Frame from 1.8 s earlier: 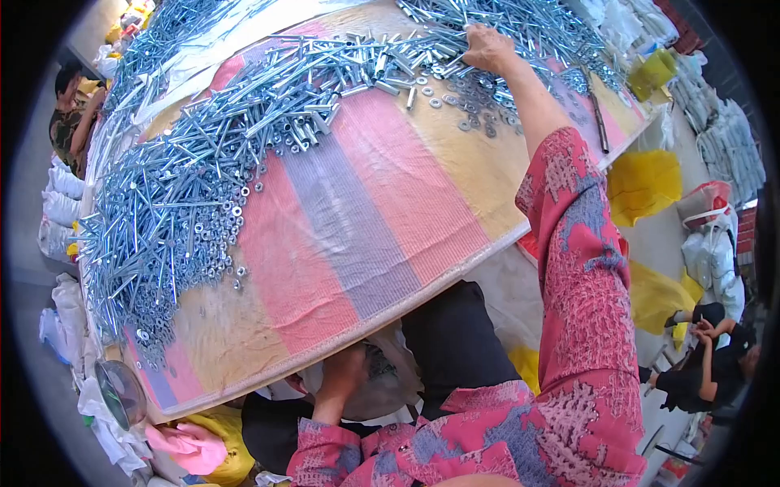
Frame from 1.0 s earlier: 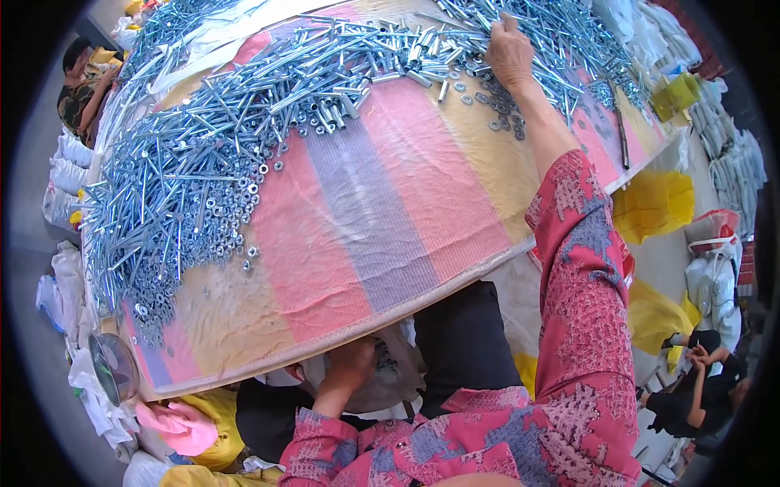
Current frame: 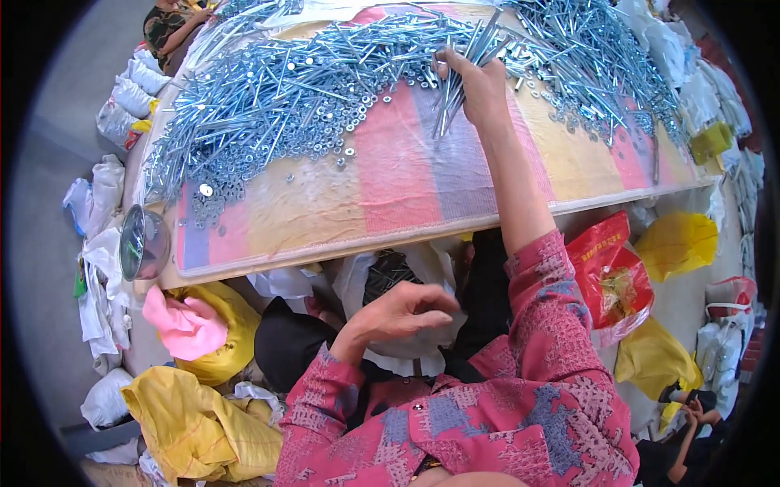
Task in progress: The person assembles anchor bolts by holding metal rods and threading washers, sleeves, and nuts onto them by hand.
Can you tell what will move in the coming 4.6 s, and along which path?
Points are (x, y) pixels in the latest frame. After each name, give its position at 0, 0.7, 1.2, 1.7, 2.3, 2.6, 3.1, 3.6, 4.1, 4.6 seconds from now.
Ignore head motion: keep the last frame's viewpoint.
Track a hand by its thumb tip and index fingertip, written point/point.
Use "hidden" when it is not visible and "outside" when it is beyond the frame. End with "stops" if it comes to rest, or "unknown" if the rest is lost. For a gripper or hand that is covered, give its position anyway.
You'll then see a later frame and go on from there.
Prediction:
bunch of long metal rods: (467, 75) (440, 108) (414, 99) (385, 204) (379, 135) (363, 164) (364, 329) (403, 358) (400, 357) (355, 260)
long metal rod: hidden hidden hidden (442, 101) (416, 94) (427, 96) (423, 323) hidden hidden hidden
left hand: (447, 322)/(452, 308) (451, 131)/(428, 107) (414, 169)/(399, 153) (365, 163)/(394, 145) (401, 142)/(386, 131) (393, 160)/(389, 166) (374, 315)/(397, 310) (428, 359)/(429, 353) (425, 357)/(431, 348) (360, 224)/(362, 234)
right hand: (443, 52)/(439, 54) (426, 87)/(421, 82) (382, 94)/(385, 84) (373, 236)/(380, 212) (435, 102)/(443, 97) (447, 101)/(455, 99) (423, 253)/(409, 252) (404, 323)/(397, 312) (449, 234)/(443, 231) (413, 318)/(418, 300)

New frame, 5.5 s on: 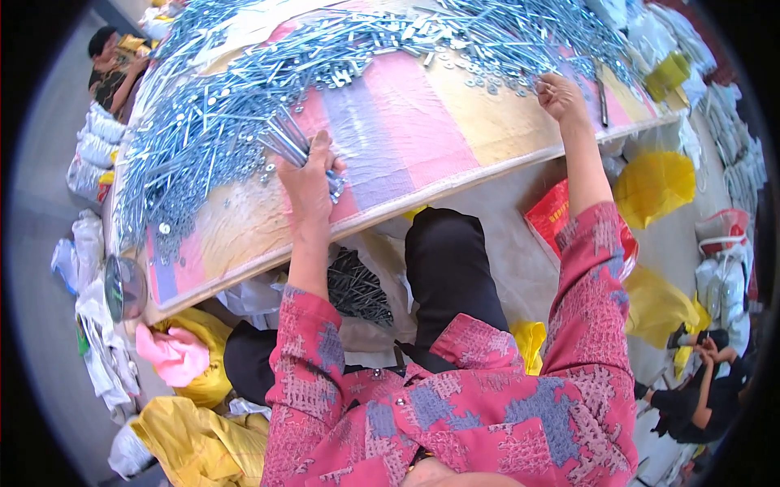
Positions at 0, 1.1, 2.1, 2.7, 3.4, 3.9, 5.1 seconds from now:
bunch of long metal rods: (302, 153) (245, 303) (251, 308) (272, 298) (285, 298) (249, 309) (249, 315)
long threaded metal rod: hidden (217, 250) (243, 257) (279, 250) (299, 257) (247, 267) (234, 272)
short metal sleeve: hidden hidden hidden hidden (309, 191) (253, 283) hidden
left hand: (325, 133)/(323, 141) (247, 288)/(248, 273) (260, 296)/(271, 295) (290, 293)/(298, 287) (304, 294)/(308, 295) (255, 293)/(265, 286) (254, 299)/(260, 292)
right hand: (542, 73)/(540, 75) (230, 278)/(232, 279) (372, 102)/(375, 107) (367, 96)/(375, 93) (309, 181)/(305, 182) (247, 278)/(248, 272) (264, 198)/(267, 184)

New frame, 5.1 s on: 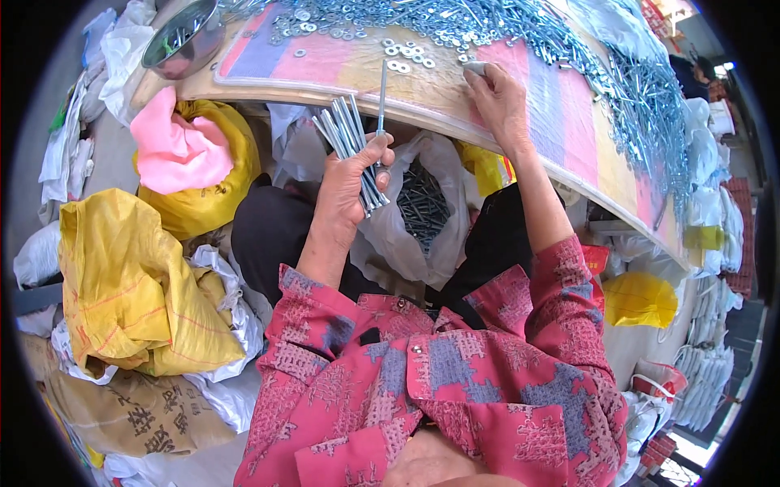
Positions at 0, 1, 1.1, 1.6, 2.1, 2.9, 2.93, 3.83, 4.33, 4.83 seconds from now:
bunch of long metal rods: (352, 152) (347, 139) (348, 136) (381, 136) (412, 158) (401, 147) (403, 146) (397, 154) (392, 152) (402, 147)
long threaded metal rod: (383, 100) (371, 91) (373, 84) (422, 97) (456, 117) (444, 113) (446, 112) (436, 111) (439, 111) (447, 111)
left hand: (384, 139)/(386, 139) (382, 127)/(385, 127) (380, 124)/(383, 124) (415, 138)/(410, 136) (439, 162)/(438, 161) (429, 152)/(427, 147) (431, 153)/(429, 147) (421, 152)/(422, 148) (427, 154)/(424, 149) (434, 152)/(430, 148)
right hand: (459, 73)/(462, 67) (400, 101)/(393, 93) (410, 63)/(412, 57) (436, 46)/(439, 63) (472, 75)/(461, 76) (470, 27)/(479, 24) (471, 31)/(481, 26) (469, 71)/(475, 53) (549, 91)/(547, 90) (507, 66)/(510, 65)

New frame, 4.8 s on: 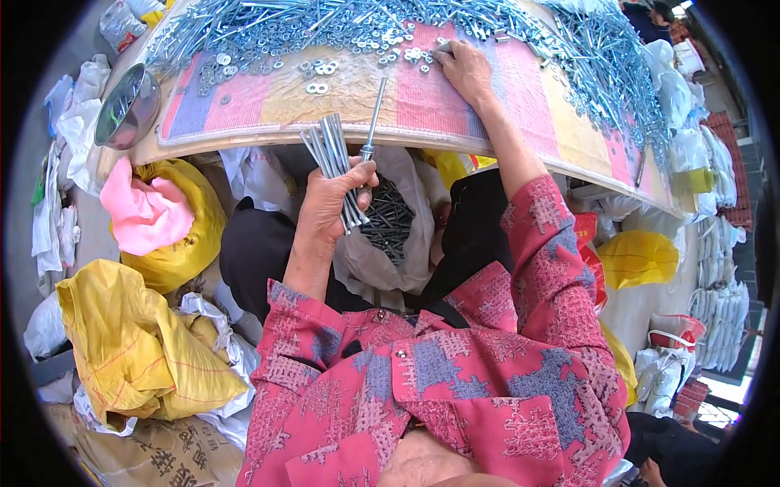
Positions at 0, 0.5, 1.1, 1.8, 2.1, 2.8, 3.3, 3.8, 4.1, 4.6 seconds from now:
bunch of long metal rods: (336, 168) (345, 165) (339, 170) (312, 160) (315, 154) (318, 161) (315, 161) (291, 146) (289, 149) (293, 164)
long threaded metal rod: (374, 119) (387, 120) (384, 126) (338, 101) (341, 94) (353, 107) (342, 108) (326, 107) (326, 108) (320, 114)
small metal nut: hidden hidden (399, 84) (339, 114) (343, 107) (354, 109) (339, 120) (328, 123) (329, 130) hidden
left hand: (368, 165)/(367, 161) (379, 168)/(375, 163) (374, 173)/(373, 169) (346, 150)/(345, 144) (352, 142)/(352, 134) (358, 154)/(357, 146) (350, 151)/(353, 144) (337, 161)/(334, 151) (333, 168)/(333, 158) (330, 157)/(329, 151)
right hand: (438, 54)/(443, 52) (441, 66)/(453, 70) (396, 80)/(407, 81) (367, 141)/(368, 116) (357, 132)/(359, 97) (365, 110)/(362, 119) (348, 144)/(356, 126) (310, 238)/(292, 217) (302, 233)/(288, 224) (324, 206)/(315, 189)

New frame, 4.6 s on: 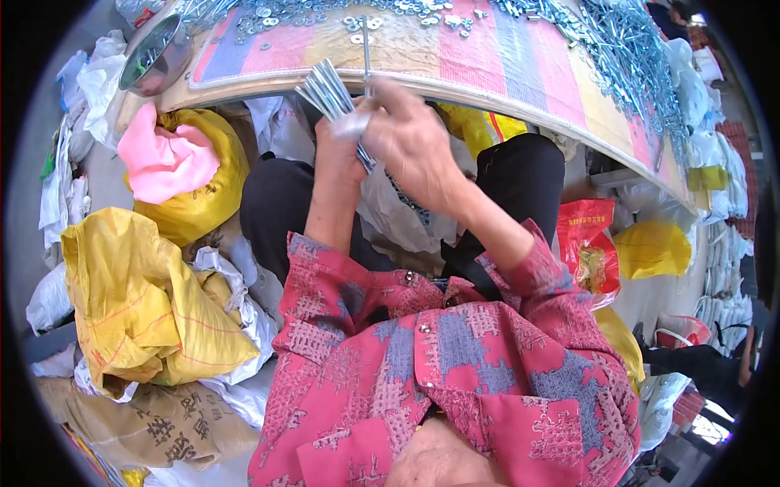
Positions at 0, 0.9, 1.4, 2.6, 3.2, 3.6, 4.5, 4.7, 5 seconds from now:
bunch of long metal rods: (335, 107) (375, 150) (403, 144) (408, 126) (396, 140) (382, 134) (365, 112) (378, 117) (383, 124)
long threaded metal rod: hidden (396, 126) (444, 106) (452, 93) (449, 106) (429, 100) (393, 67) (411, 74) (410, 80)
short metal sleeve: hidden hidden hidden (508, 36) (477, 70) (436, 89) hidden hidden hidden
left hand: (374, 102)/(372, 97) (409, 159)/(410, 155) (426, 140)/(434, 147) (439, 133)/(443, 129) (428, 140)/(428, 148) (417, 139)/(416, 142) (398, 103)/(400, 104) (411, 111)/(414, 113) (411, 114)/(417, 114)
right hand: (371, 141)/(362, 125) (403, 136)/(401, 133) (448, 95)/(454, 106) (514, 33)/(504, 29) (487, 55)/(483, 68) (434, 67)/(432, 65) (399, 20)/(400, 31) (424, 36)/(415, 49) (417, 48)/(413, 47)

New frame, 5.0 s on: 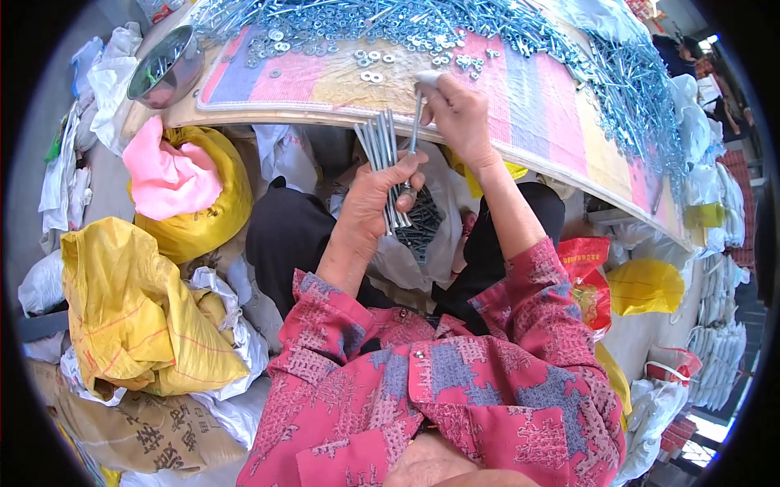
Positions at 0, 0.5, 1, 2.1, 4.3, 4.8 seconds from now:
bunch of long metal rods: (385, 168) (370, 143) (404, 167) (385, 164) (362, 175) (398, 190)
long threaded metal rod: (416, 124) (400, 99) (447, 126) (431, 127) (425, 167) hidden
left hand: (414, 161)/(420, 159) (403, 139)/(406, 140) (437, 168)/(440, 167) (420, 170)/(418, 169) (398, 182)/(399, 183) (428, 191)/(436, 186)
right hand: (425, 91)/(421, 89) (414, 38)/(417, 33) (469, 85)/(459, 93) (468, 72)/(486, 75) (420, 184)/(430, 176) (432, 155)/(432, 162)

